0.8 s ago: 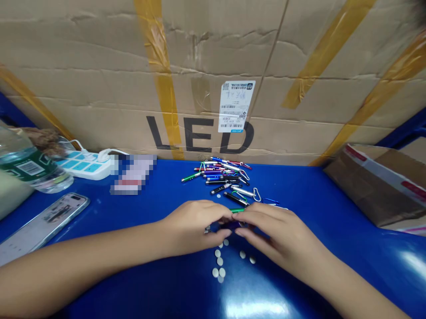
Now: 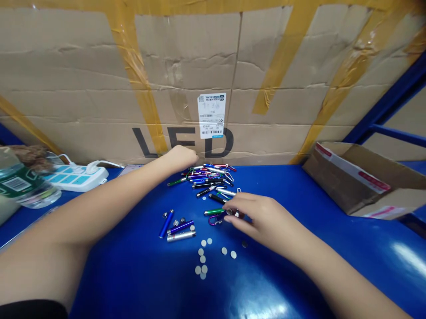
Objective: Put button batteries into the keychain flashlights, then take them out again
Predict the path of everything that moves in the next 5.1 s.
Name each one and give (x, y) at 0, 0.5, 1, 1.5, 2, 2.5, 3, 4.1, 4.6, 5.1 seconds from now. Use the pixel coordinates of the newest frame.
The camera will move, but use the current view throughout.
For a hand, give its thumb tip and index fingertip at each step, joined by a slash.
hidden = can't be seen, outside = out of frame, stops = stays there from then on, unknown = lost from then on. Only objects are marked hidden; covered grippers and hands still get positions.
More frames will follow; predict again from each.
left hand: (196, 160)/(194, 165) (180, 207)/(182, 212) (213, 230)/(215, 229) (208, 223)/(215, 219) (207, 220)/(214, 218) (209, 226)/(212, 226) (208, 224)/(213, 221) (207, 221)/(212, 219) (207, 223)/(213, 220) (208, 224)/(212, 222)
right hand: (228, 216)/(224, 213) (225, 218)/(222, 216) (220, 226)/(215, 220) (228, 217)/(223, 212) (225, 222)/(222, 221) (217, 216)/(213, 217) (221, 222)/(213, 219) (212, 240)/(209, 242) (215, 238)/(213, 241) (216, 237)/(215, 240)

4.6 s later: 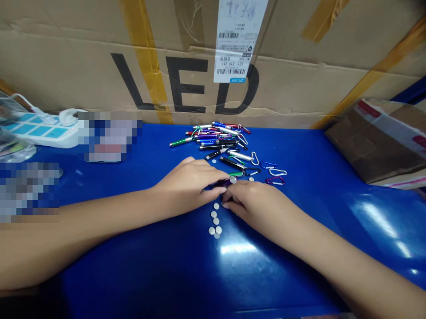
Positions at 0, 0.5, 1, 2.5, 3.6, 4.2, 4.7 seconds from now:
right hand: (229, 202)/(226, 205) (229, 201)/(227, 203) (233, 195)/(235, 200) (248, 216)/(248, 213) (234, 184)/(235, 184) (240, 273)/(230, 247) (237, 203)/(239, 207)

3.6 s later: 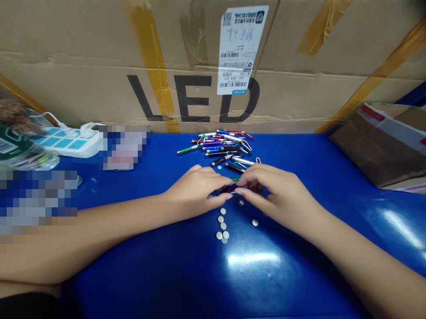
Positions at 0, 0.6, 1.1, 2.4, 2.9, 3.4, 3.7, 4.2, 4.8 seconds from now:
purple flashlight body: (226, 189) (227, 186) (228, 191) (223, 192) (226, 190) (224, 189) (224, 184) (217, 158) (220, 163)
left hand: (229, 194)/(230, 191) (230, 190)/(233, 185) (230, 195)/(234, 190) (228, 196)/(222, 198) (229, 197)/(224, 200) (229, 195)/(224, 198) (229, 189)/(225, 193) (224, 163)/(225, 159) (226, 169)/(227, 164)
right hand: (240, 189)/(241, 189) (249, 278)/(239, 251) (243, 208)/(246, 211) (238, 184)/(229, 185) (243, 181)/(237, 183) (242, 188)/(233, 188) (244, 185)/(236, 176) (225, 203)/(215, 199) (227, 199)/(217, 198)

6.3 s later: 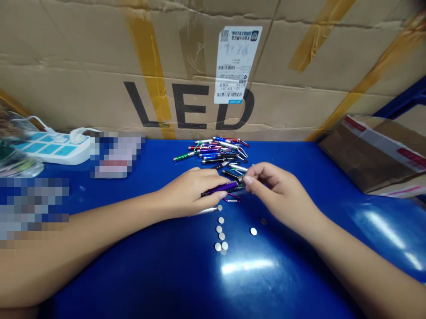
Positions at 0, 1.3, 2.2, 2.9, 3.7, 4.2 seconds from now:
purple flashlight body: (223, 188) (231, 196) (232, 198) (235, 197) (238, 199) (230, 196)
small flashlight end cap: (243, 182) (242, 196) (241, 203) hidden hidden (241, 196)
left hand: (225, 194)/(233, 189) (230, 199)/(230, 192) (223, 206)/(234, 203) (231, 206)/(232, 207) (229, 200)/(238, 203) (232, 198)/(238, 194)
right hand: (244, 178)/(247, 183) (242, 193)/(249, 213) (235, 192)/(255, 225) (236, 186)/(251, 220) (241, 187)/(260, 225) (240, 190)/(249, 210)

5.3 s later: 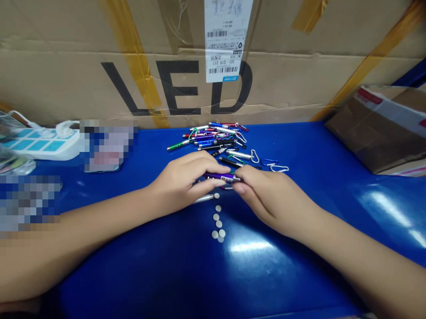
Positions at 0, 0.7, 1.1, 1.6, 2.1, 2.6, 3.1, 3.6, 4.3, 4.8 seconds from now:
purple flashlight body: (221, 177) (215, 169) (214, 183) (213, 190) (212, 192) (216, 196) (217, 178) (217, 176) (221, 177) (210, 162)
purple carabiner clip: hidden (225, 186) (228, 185) (230, 186) (228, 187) (226, 189) (232, 172) (232, 173) (229, 165) (230, 163)
small flashlight end cap: (236, 179) (228, 168) (223, 186) (220, 195) (220, 199) (224, 203) (227, 177) (228, 174) (230, 173) (221, 164)
left hand: (224, 181)/(228, 174) (218, 172)/(221, 165) (221, 185)/(221, 180) (217, 185)/(219, 185) (216, 187)/(218, 188) (221, 188)/(218, 190) (217, 181)/(217, 176) (220, 179)/(215, 175) (220, 179)/(212, 178) (212, 166)/(217, 158)
right hand: (232, 182)/(244, 195) (231, 189)/(232, 188) (234, 191)/(233, 190) (233, 213)/(238, 131) (231, 189)/(235, 193) (228, 191)/(233, 194) (236, 172)/(240, 173) (234, 174)/(238, 175) (235, 171)/(239, 174) (235, 171)/(242, 173)

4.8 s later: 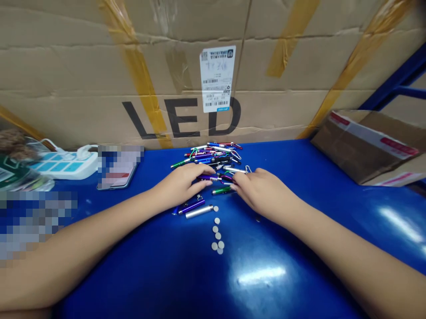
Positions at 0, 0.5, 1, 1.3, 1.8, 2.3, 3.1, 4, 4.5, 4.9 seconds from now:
purple flashlight body: (209, 178) (203, 172) (198, 164) (202, 167) (205, 169) (198, 172) stops
silver flashlight body: (199, 212) (199, 212) (199, 212) (199, 212) (199, 212) (199, 212) (201, 213) (193, 205) (211, 199) (210, 200)
left hand: (210, 181)/(215, 174) (203, 175)/(206, 171) (200, 167)/(200, 163) (201, 170)/(201, 166) (204, 174)/(203, 174) (198, 210)/(197, 198) (199, 217)/(200, 210) (191, 207)/(201, 194) (223, 208)/(220, 189) (220, 208)/(220, 194)
right hand: (231, 185)/(238, 187) (228, 174)/(234, 178) (240, 166)/(240, 171) (268, 153)/(263, 154) (254, 160)/(250, 154) (257, 158)/(249, 157) (226, 216)/(219, 210) (220, 209)/(216, 207) (225, 204)/(220, 204) (223, 206)/(217, 206)

